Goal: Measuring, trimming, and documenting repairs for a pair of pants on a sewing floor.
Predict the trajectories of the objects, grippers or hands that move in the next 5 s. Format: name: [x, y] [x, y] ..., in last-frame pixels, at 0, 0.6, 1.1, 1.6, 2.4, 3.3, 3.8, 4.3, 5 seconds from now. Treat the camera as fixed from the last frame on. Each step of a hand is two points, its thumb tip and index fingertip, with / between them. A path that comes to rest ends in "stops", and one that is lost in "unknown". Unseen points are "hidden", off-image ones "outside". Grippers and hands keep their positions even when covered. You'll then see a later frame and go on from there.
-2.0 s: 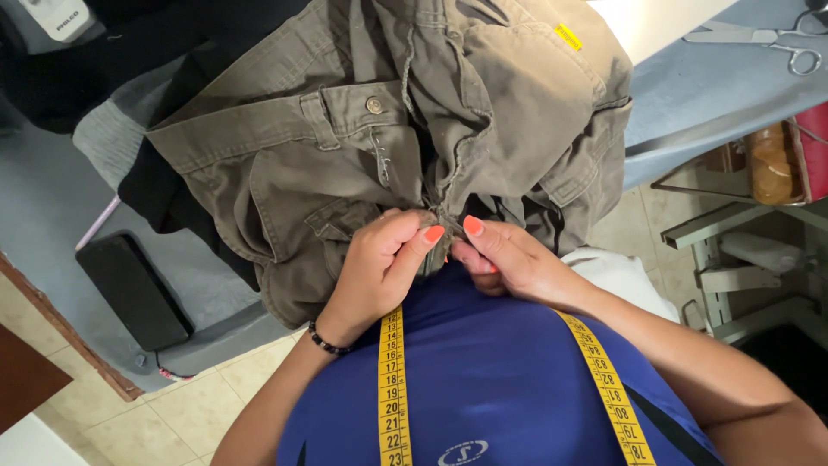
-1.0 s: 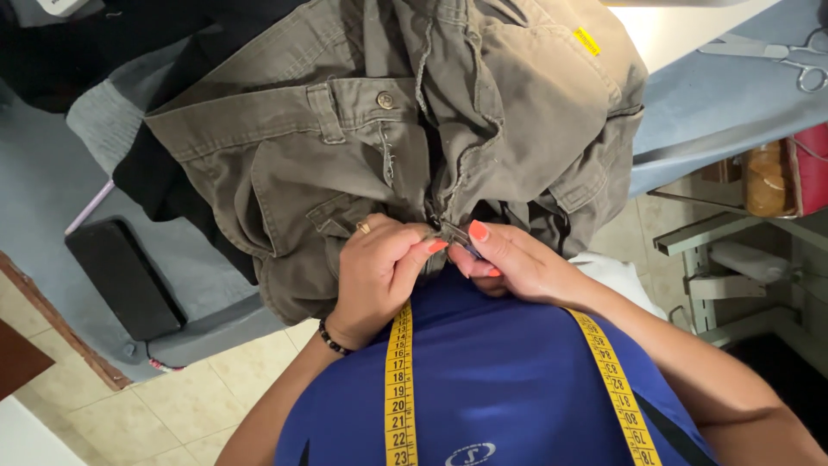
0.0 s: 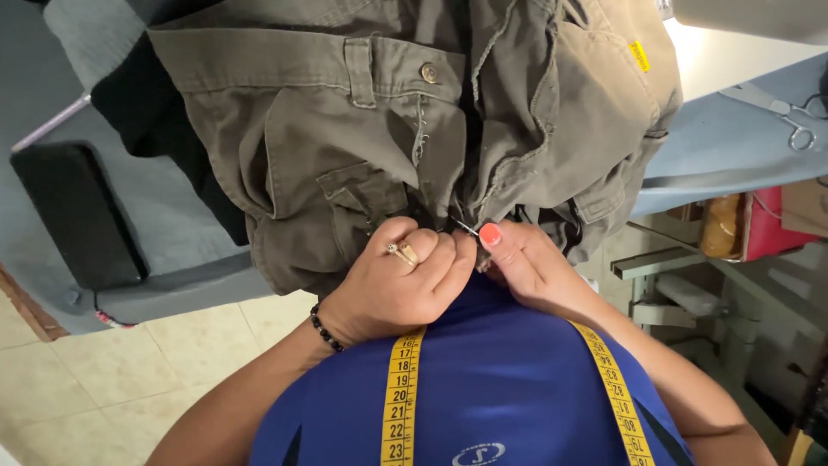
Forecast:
olive cargo pants: [440, 116] [441, 111] [493, 108] [490, 95] [486, 104] [493, 104] [535, 119] [512, 114] [523, 115]
olive green zipper: hidden [447, 249] [530, 265] [630, 164] [614, 153] [622, 195] [574, 206] [405, 172] [407, 219]
blue-handled thread snips: [468, 229] [493, 234] [532, 224] [607, 139] [625, 131] [642, 180] [540, 195] [518, 171] [537, 220]
left hand: [461, 256]/[466, 238] [453, 226]/[449, 216] [502, 264]/[509, 255] [531, 184]/[553, 145] [507, 202]/[506, 211] [531, 202]/[510, 195] [535, 227]/[530, 177] [468, 166]/[455, 199] [429, 252]/[430, 234]
right hand: [488, 225]/[502, 269] [507, 252]/[492, 267] [501, 215]/[506, 200] [603, 148]/[581, 148] [618, 139]/[595, 138] [633, 181]/[611, 178] [536, 230]/[528, 185] [526, 173]/[530, 144] [552, 210]/[549, 204]

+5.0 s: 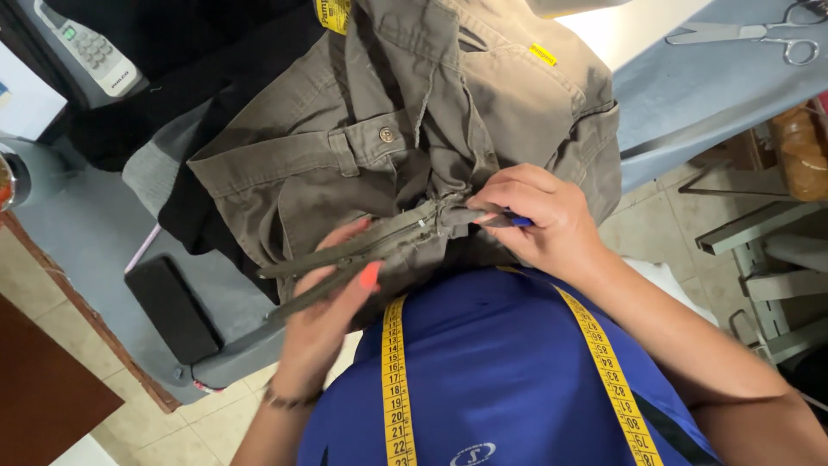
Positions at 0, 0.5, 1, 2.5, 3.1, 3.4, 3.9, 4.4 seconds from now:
olive cargo pants: [420, 142] [415, 146] [419, 146] [415, 146] [409, 148] [408, 147] [403, 156] [400, 160]
olive green zipper: [356, 250] [423, 229] [436, 241] [450, 251] [434, 254] [435, 258] [437, 251] [432, 258]
blue-handled thread snips: [507, 220] [513, 234] [520, 199] [663, 95] [630, 76] stops
silver scissors: [752, 31] [752, 31] [752, 31] [752, 31] [754, 34] [755, 52] [607, 251] [538, 276]
left hand: [377, 272]/[383, 257] [453, 234]/[418, 224] [449, 229]/[444, 227] [451, 223]/[440, 232] [442, 230]/[433, 237] [440, 233]/[425, 253] [436, 233]/[444, 240] [431, 234]/[442, 244]
right hand: [473, 210]/[472, 205] [485, 223]/[474, 215] [489, 185]/[483, 187] [665, 99]/[657, 94] [798, 61]/[787, 20] [796, 83]/[790, 35] [659, 314]/[635, 297] [592, 326]/[583, 319]

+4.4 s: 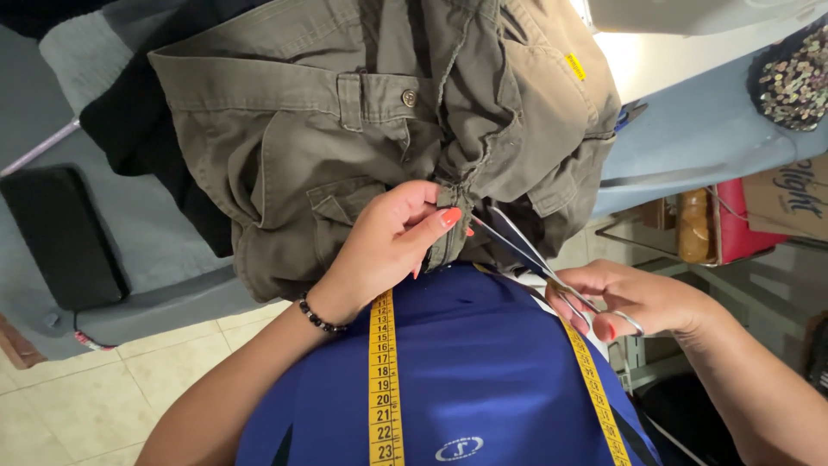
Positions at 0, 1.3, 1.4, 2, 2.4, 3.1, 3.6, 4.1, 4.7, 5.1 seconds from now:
olive cargo pants: [414, 129] [407, 126] [409, 126] [409, 127] [428, 115] stops
olive green zipper: [448, 236] [451, 214] [453, 214] [454, 214] [404, 208] [369, 239] [470, 189] [479, 194] [479, 217] [487, 208]
silver scissors: [550, 274] [470, 213] [472, 213] [474, 211] [610, 183] [755, 136] [721, 143] stops
left hand: [454, 211]/[461, 224] [458, 220]/[454, 205] [457, 221]/[454, 205] [458, 222]/[458, 204] [414, 207]/[411, 186] [404, 266]/[364, 204] [444, 171]/[424, 153] [424, 196]/[395, 170] [490, 243]/[478, 201] [495, 236]/[486, 192]
right hand: [609, 328]/[570, 323] [504, 299]/[469, 269] [501, 299]/[470, 268] [486, 292]/[467, 256] [558, 265]/[550, 217] [725, 171]/[743, 165] [638, 254]/[580, 165] [530, 202]/[528, 185] [540, 180]/[557, 145] [497, 215]/[513, 196]

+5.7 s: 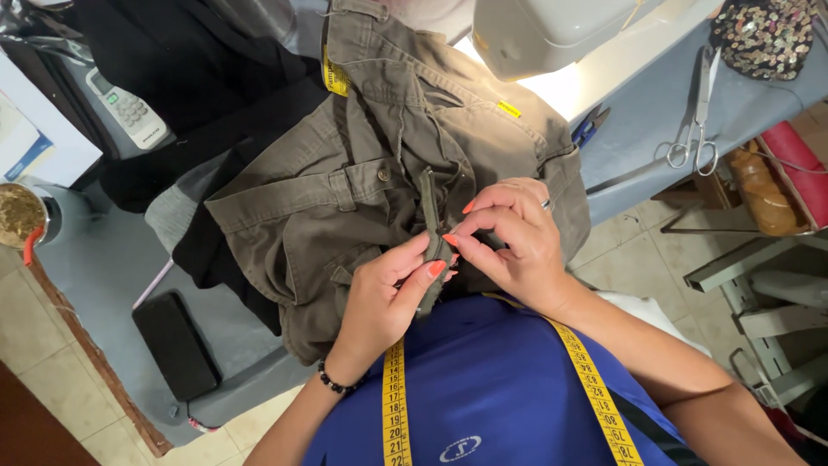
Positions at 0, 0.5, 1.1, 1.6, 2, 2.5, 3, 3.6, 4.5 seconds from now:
olive green zipper: [435, 243] [435, 236] [461, 236] [459, 219] [437, 183] [356, 245] [141, 277] [129, 278] [129, 278]
lilac pen: [153, 283] [153, 283] [153, 283] [153, 283] [153, 283] [153, 283] [168, 281] [37, 295] outside
left hand: [444, 266]/[436, 232] [430, 264]/[425, 218] [453, 288]/[431, 212] [427, 277]/[409, 245] [413, 248]/[395, 214] [293, 343]/[287, 285] [88, 326]/[91, 300] [43, 322]/[39, 339] [11, 176]/[22, 161]
right hand: [451, 234]/[458, 230] [476, 220]/[481, 218] [477, 210]/[486, 226] [463, 214]/[462, 204] [422, 192]/[442, 190] [336, 276]/[354, 264] [182, 269]/[155, 264] [11, 295]/[8, 291] outside

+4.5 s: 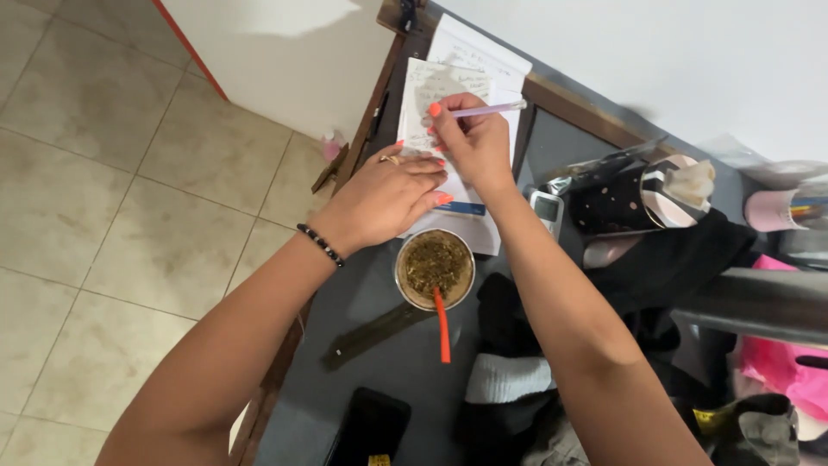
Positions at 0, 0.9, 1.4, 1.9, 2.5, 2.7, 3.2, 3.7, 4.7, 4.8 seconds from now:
left hand: [442, 195]/[441, 177] [424, 173]/[427, 148] [425, 173]/[427, 147] [423, 173]/[427, 145] [423, 170]/[425, 144] [422, 167]/[421, 145] [419, 173]/[425, 152] [423, 177]/[439, 139] [421, 171]/[431, 138] [421, 171]/[430, 139]

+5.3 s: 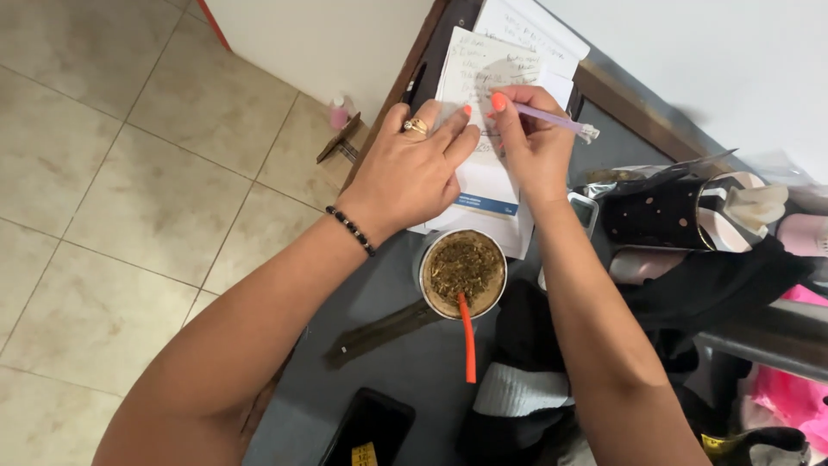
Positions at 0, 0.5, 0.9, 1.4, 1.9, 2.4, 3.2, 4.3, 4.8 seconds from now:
olive green zipper: [383, 331] [383, 331] [383, 331] [383, 331] [383, 331] [383, 331] [383, 331] outside outside
lilac pen: [546, 118] [544, 117] [538, 116] [537, 116] [542, 114] [543, 116] [544, 309] [530, 295] [530, 295]
right hand: [499, 97]/[496, 97] [495, 99]/[492, 100] [482, 101]/[486, 104] [481, 99]/[484, 102] [486, 98]/[487, 102] [491, 102]/[493, 107] [559, 388]/[555, 391] outside outside

